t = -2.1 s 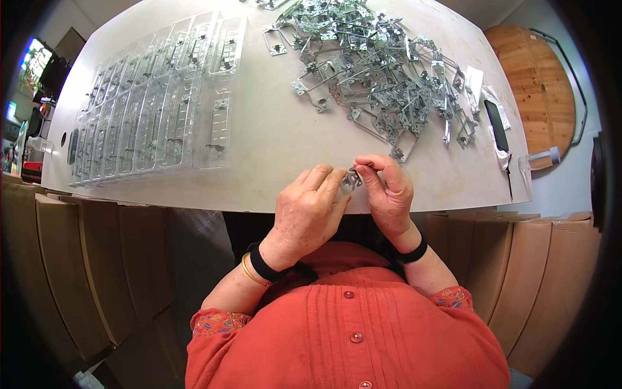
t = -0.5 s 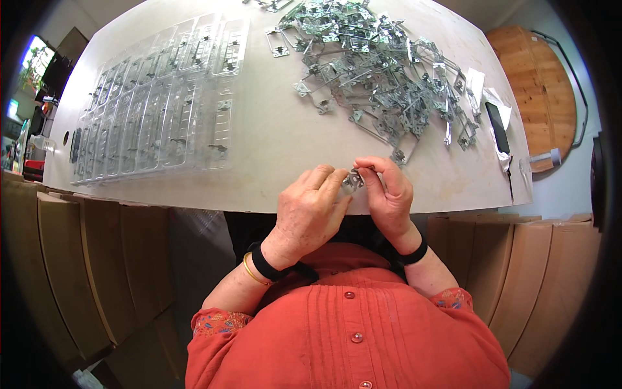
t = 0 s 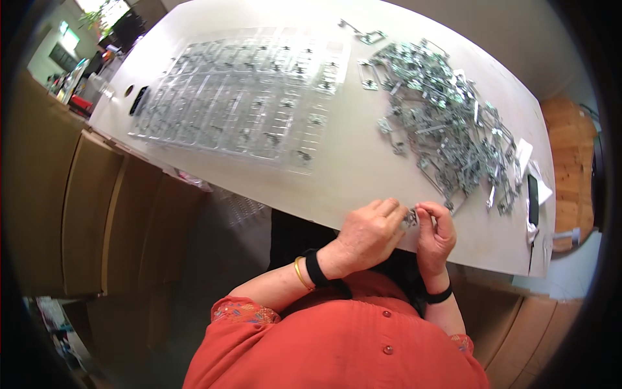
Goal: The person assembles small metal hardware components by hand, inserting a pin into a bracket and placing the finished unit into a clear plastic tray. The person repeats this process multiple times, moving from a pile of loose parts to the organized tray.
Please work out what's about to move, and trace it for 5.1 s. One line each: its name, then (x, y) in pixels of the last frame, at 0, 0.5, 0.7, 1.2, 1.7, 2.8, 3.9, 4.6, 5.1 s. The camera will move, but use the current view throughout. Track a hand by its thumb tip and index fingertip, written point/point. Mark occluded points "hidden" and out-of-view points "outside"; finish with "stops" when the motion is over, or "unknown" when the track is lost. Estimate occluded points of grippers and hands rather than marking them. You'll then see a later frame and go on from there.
metal bracket with two end plates: (408, 219) (412, 218) (412, 217) (406, 206) (403, 208) (416, 197) (376, 196) (236, 127) (165, 96)
thin metal pin: (418, 208) (420, 209) (423, 207) (435, 206) (427, 212) (426, 214) (416, 213) (419, 214) (422, 208)
left hand: (399, 229)/(405, 210) (402, 226)/(407, 210) (403, 226)/(408, 210) (398, 213)/(405, 194) (396, 222)/(399, 191) (410, 209)/(416, 182) (360, 201)/(360, 195) (206, 117)/(205, 122) (161, 103)/(160, 109)
right hand: (419, 211)/(421, 208) (424, 210)/(424, 206) (430, 209)/(430, 205) (439, 205)/(438, 202) (430, 213)/(431, 211) (423, 216)/(425, 213) (419, 216)/(420, 214) (425, 213)/(424, 211) (425, 207)/(425, 205)

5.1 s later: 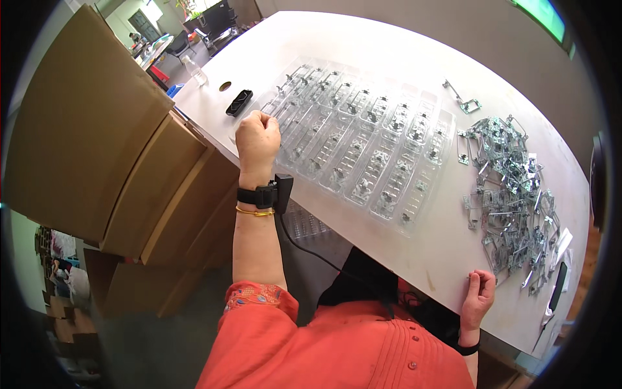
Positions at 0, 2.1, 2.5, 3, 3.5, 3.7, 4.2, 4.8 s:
metal bracket with two end plates: (277, 113) (281, 131) (281, 131) (280, 131) (281, 130) (278, 127) stops
left hand: (272, 119)/(269, 124) (273, 135)/(279, 130) (273, 135)/(277, 130) (271, 140)/(278, 130) (272, 140)/(280, 130) (272, 137)/(278, 126) (405, 250)/(401, 246) (426, 289)/(420, 285)

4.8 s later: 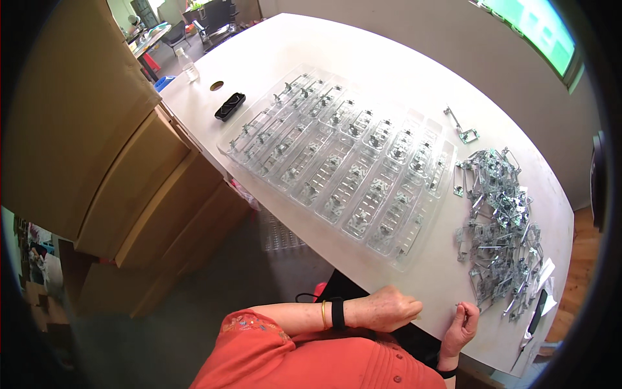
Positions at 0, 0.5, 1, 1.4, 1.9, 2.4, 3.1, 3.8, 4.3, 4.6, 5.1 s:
metal bracket with two end plates: hidden hidden hidden hidden hidden hidden (499, 233) (494, 229) (487, 225) stops
thin metal pin: (458, 305) (458, 304) (457, 306) (453, 306) (448, 301) (443, 309) stops
left hand: (412, 316)/(406, 312) (415, 317)/(410, 311) (415, 315)/(413, 310) (413, 311)/(413, 306) (408, 297)/(407, 295) (450, 288)/(445, 286) (492, 240)/(495, 232) (493, 226)/(494, 223) (488, 218)/(487, 215) stops
right hand: (458, 308)/(459, 307) (460, 306)/(460, 306) (458, 306)/(459, 307) (454, 306)/(455, 307) (446, 303)/(450, 304) (439, 312)/(444, 314) stops

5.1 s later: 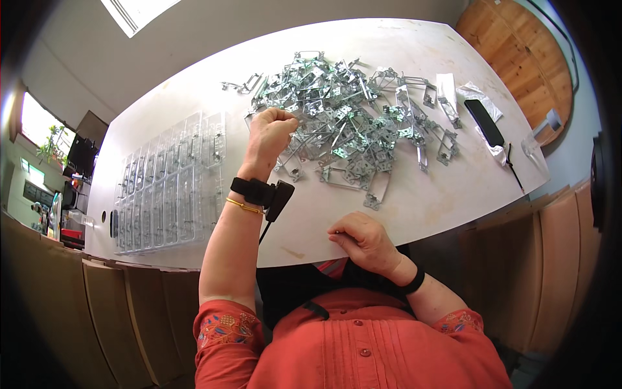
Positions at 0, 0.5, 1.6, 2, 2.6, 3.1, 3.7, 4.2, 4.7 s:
metal bracket with two end plates: (300, 128) (294, 138) (302, 213) (304, 215) (312, 224) stops
thin metal pin: (333, 232) (333, 233) (337, 230) (340, 228) (347, 213) (345, 205) stops
left hand: (294, 120)/(294, 120) (290, 120)/(290, 120) (275, 206)/(274, 197) (286, 214)/(277, 205) (290, 225)/(285, 222) (291, 230)/(291, 220) stops
right hand: (334, 237)/(335, 233) (334, 238)/(335, 234) (337, 235)/(338, 230) (340, 231)/(338, 225) (347, 215)/(345, 208) (344, 207)/(343, 199) stops

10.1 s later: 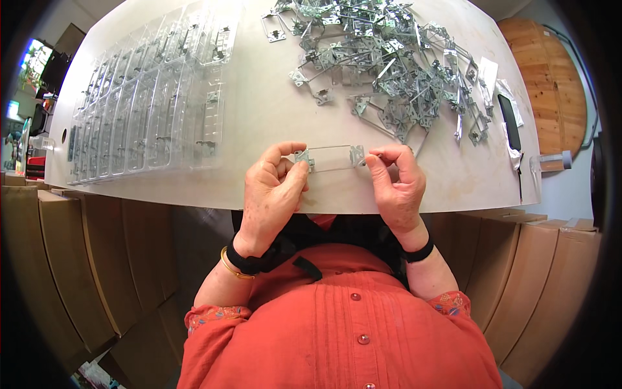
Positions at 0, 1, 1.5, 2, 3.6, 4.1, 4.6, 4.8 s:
metal bracket with two end plates: (329, 159) (325, 181) (329, 175) (332, 173) (349, 174) stops
thin metal pin: (367, 160) (342, 173) (363, 159) stops
left hand: (305, 164)/(303, 151) (315, 154)/(309, 138) (324, 179)/(319, 155) (325, 189)/(323, 161) (332, 197)/(341, 165) stops
right hand: (368, 159)/(374, 155) (349, 178)/(355, 175) (363, 161)/(367, 156) (364, 158)/(367, 150) stops

